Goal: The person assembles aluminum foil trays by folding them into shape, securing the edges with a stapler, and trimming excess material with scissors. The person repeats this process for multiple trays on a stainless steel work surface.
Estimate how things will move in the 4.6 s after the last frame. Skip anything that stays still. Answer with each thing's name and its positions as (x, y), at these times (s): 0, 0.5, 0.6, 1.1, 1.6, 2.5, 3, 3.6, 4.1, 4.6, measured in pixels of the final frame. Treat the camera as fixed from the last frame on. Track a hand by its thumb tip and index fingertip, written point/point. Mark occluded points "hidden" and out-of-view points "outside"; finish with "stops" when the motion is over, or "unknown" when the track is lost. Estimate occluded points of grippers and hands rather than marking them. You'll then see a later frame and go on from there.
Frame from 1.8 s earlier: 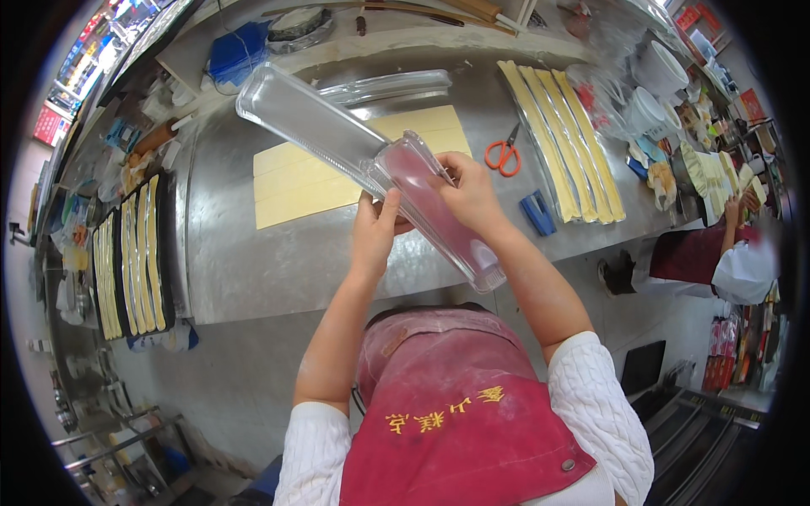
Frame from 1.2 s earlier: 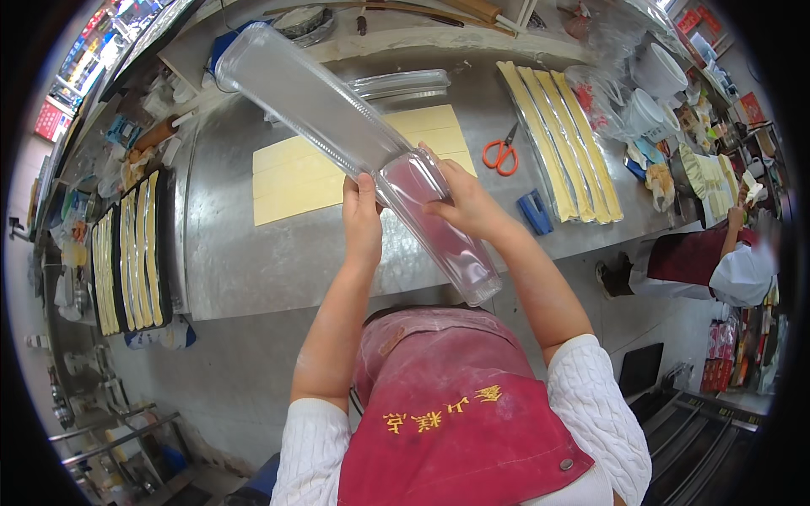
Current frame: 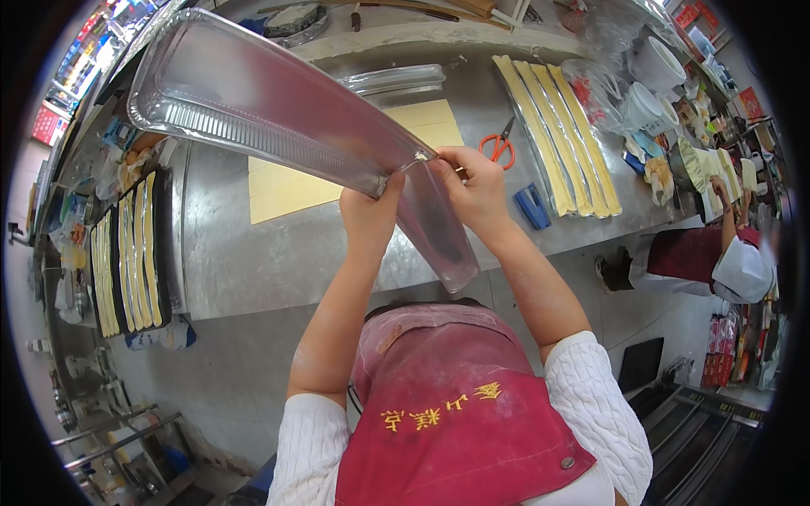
long joined aluminum foil tray: (399, 171) (399, 170) (398, 171) (404, 177) (403, 181) (416, 176) (414, 179) (418, 179) (429, 178) (363, 134)
left hand: (400, 179)/(394, 168) (395, 171)/(391, 168) (395, 172)/(393, 172) (411, 190)/(398, 180) (409, 188)/(396, 179) (393, 191)/(390, 189) (391, 188)/(396, 190) (399, 190)/(400, 191) (419, 192)/(425, 199) (356, 150)/(363, 154)
right hand: (435, 164)/(437, 156) (428, 177)/(433, 152) (430, 176)/(434, 151) (427, 181)/(436, 173) (428, 180)/(436, 179) (443, 159)/(446, 167) (436, 163)/(442, 166) (440, 161)/(448, 164) (434, 159)/(441, 159) (362, 121)/(366, 117)

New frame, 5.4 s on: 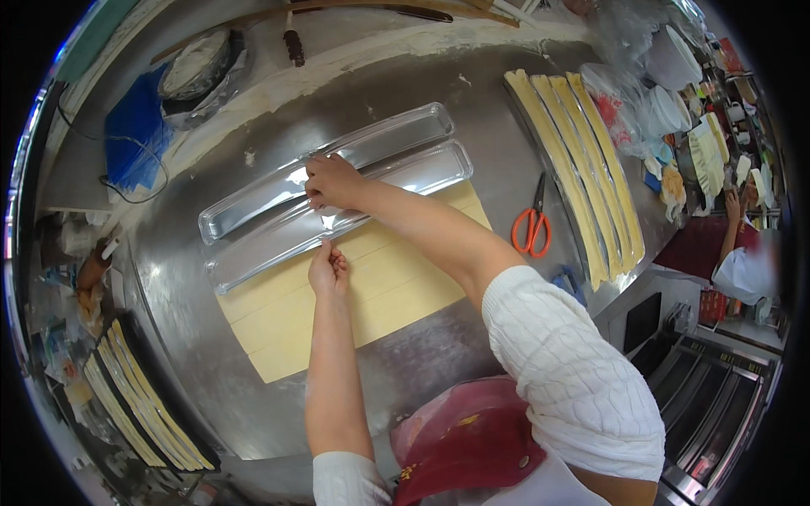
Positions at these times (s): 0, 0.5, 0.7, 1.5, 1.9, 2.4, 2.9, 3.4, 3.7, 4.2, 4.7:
long joined aluminum foil tray: (324, 215) (318, 220) (326, 224) (484, 262) (501, 303) (494, 338) (468, 360) (468, 363) (464, 365) (469, 375) (476, 390)
left hand: (322, 238)/(328, 245) (320, 234)/(326, 244) (327, 243)/(334, 250) (468, 280)/(447, 268) (490, 303)/(475, 289) (509, 366)/(501, 357) (475, 380)/(471, 373) (465, 383)/(459, 375) (464, 383)/(460, 378) (485, 394)/(485, 393) (476, 392)/(464, 383)
right hand: (314, 207)/(316, 198) (313, 206)/(314, 195) (321, 207)/(325, 195) (511, 250)/(511, 249) (532, 300)/(531, 300) (519, 335)/(518, 341) (494, 367)/(492, 375) (494, 374)/(491, 379) (488, 377)/(487, 382) (487, 386)/(486, 382) (508, 400)/(511, 386)

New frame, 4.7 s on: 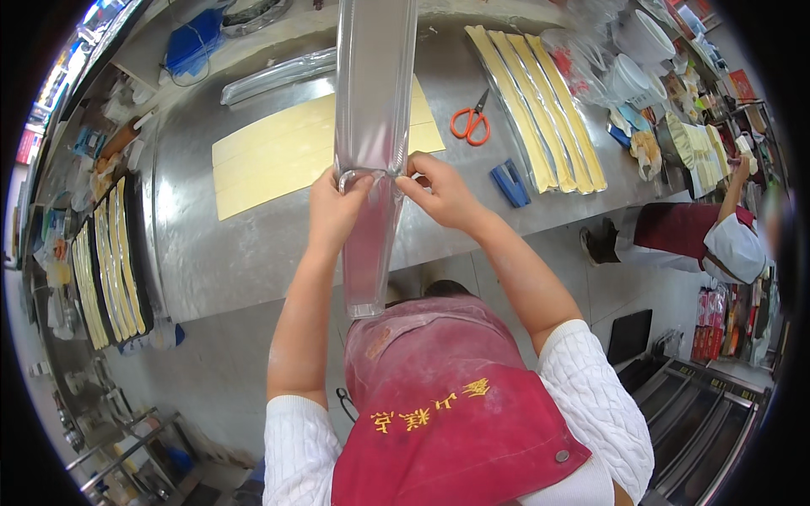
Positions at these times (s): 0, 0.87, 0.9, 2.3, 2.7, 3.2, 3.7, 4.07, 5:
long joined aluminum foil tray: (371, 171) (390, 161) (391, 160) (398, 159) (397, 160) (398, 165) (427, 165) (457, 159) (475, 104)
left hand: (372, 179)/(365, 173) (392, 163)/(383, 158) (391, 163)/(381, 158) (406, 165)/(387, 154) (404, 169)/(382, 157) (408, 174)/(386, 161) (437, 171)/(417, 155) (464, 166)/(450, 154) (464, 106)/(462, 111)
right hand: (399, 182)/(407, 180) (417, 158)/(423, 153) (418, 158)/(422, 152) (418, 156)/(422, 148) (418, 159)/(422, 157) (419, 165)/(424, 160) (452, 164)/(456, 156) (477, 159)/(479, 156) (486, 99)/(488, 101)

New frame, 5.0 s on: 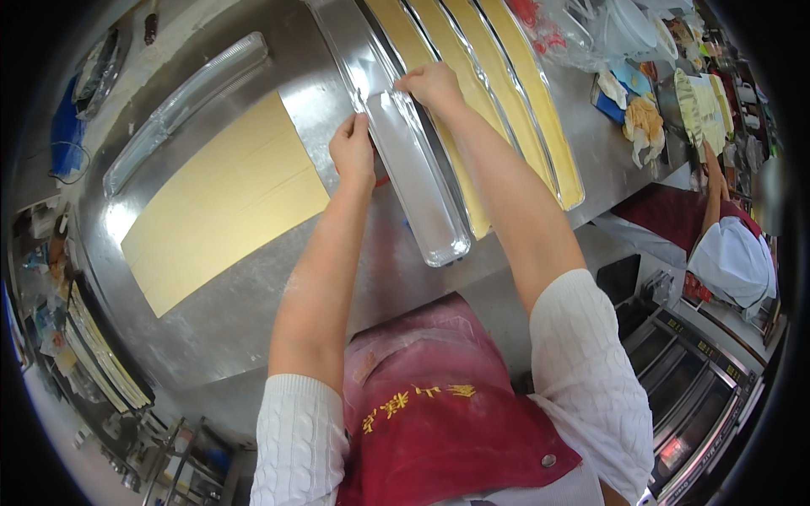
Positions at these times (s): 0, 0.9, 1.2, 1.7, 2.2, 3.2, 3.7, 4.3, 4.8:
long joined aluminum foil tray: (381, 99) (361, 105) (281, 183) (269, 293) (279, 305) (289, 301) (294, 298) stops
left hand: (360, 113)/(363, 113) (312, 181)/(314, 174) (359, 301)/(358, 294) (288, 313)/(287, 305) (295, 325)/(292, 319) (300, 322)/(303, 317) (307, 314)/(309, 312) stops
right hand: (397, 87)/(404, 86) (382, 93)/(387, 93) (312, 180)/(315, 176) (291, 305)/(290, 305) (302, 314)/(302, 318) (310, 311)/(310, 313) (313, 306)/(315, 308) stops

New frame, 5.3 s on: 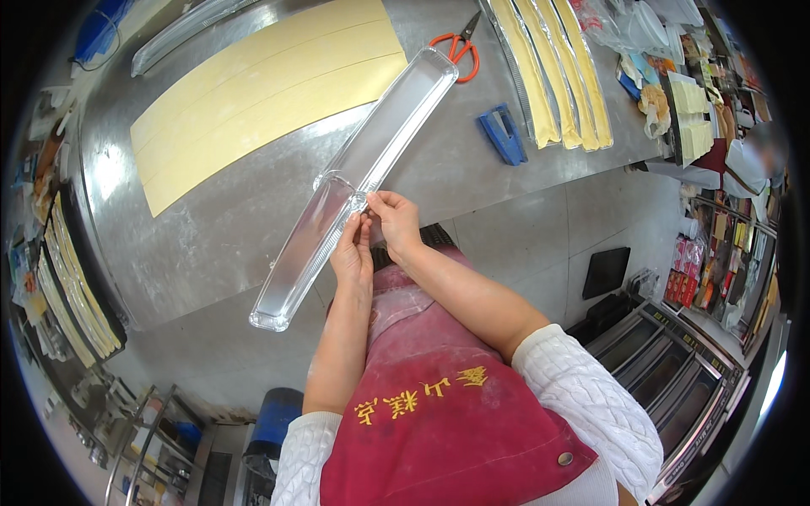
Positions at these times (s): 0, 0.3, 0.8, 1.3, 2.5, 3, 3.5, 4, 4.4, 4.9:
long joined aluminum foil tray: (343, 186) (343, 184) (345, 184) (346, 186) (345, 190) (349, 190) (355, 190) (355, 192) (353, 201) (354, 208)
blue stapler: (502, 134) (502, 134) (502, 134) (502, 134) (457, 177) (405, 229) (396, 230) (396, 231) (390, 239) (385, 250)
left hand: (354, 216)/(353, 214) (354, 214)/(355, 212) (356, 215)/(357, 213) (355, 216)/(356, 214) (353, 216)/(354, 217) (357, 217)/(354, 219) (367, 219)/(357, 213) (367, 217)/(359, 209) (372, 225)/(377, 217) (370, 232)/(374, 223)
right hand: (370, 195)/(367, 199) (369, 194)/(367, 198) (370, 196)/(370, 197) (371, 197)/(370, 198) (451, 180)/(458, 155) (396, 212)/(390, 216) (380, 209)/(382, 217) (380, 210)/(383, 218) (380, 226)/(379, 220) (377, 236)/(376, 229)

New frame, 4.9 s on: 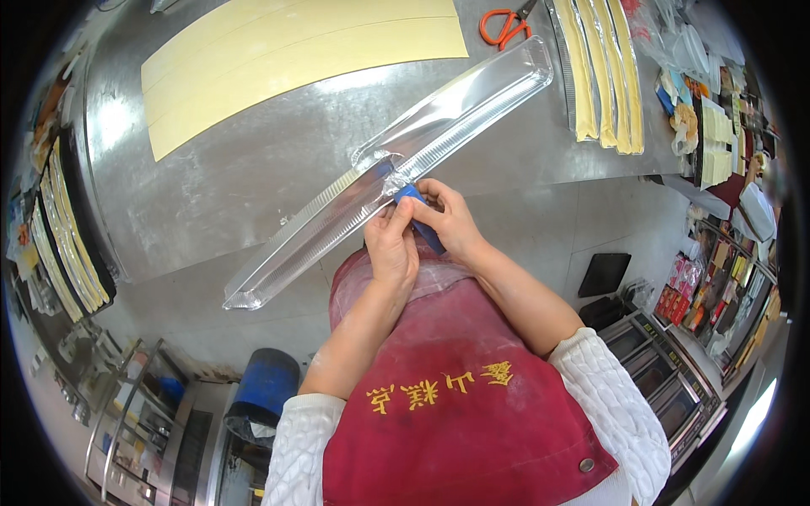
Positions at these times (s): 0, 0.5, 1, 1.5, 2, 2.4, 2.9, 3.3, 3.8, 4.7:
long joined aluminum foil tray: (385, 168) (369, 154) (350, 152) (429, 107) (396, 108) (411, 134) (420, 130) (448, 142) (443, 137) (427, 127)
blue stapler: (420, 218) (419, 205) (562, 147) stops
left hand: (400, 196)/(404, 187) (353, 174)/(366, 161) (352, 178)/(358, 166) (397, 239)/(371, 199) (396, 118)/(384, 90) (365, 128)/(392, 128) (393, 134)/(401, 142) (415, 144)/(418, 157) (441, 168)/(438, 145) (424, 162)/(405, 138)
right hand: (407, 201)/(405, 194) (408, 206)/(407, 182) (446, 172)/(452, 156) (469, 120)/(475, 128) (420, 102)/(442, 83) (425, 133)/(435, 127) (450, 121)/(456, 114) (476, 129)/(467, 115) (466, 114)/(463, 111) (467, 118)/(464, 96)

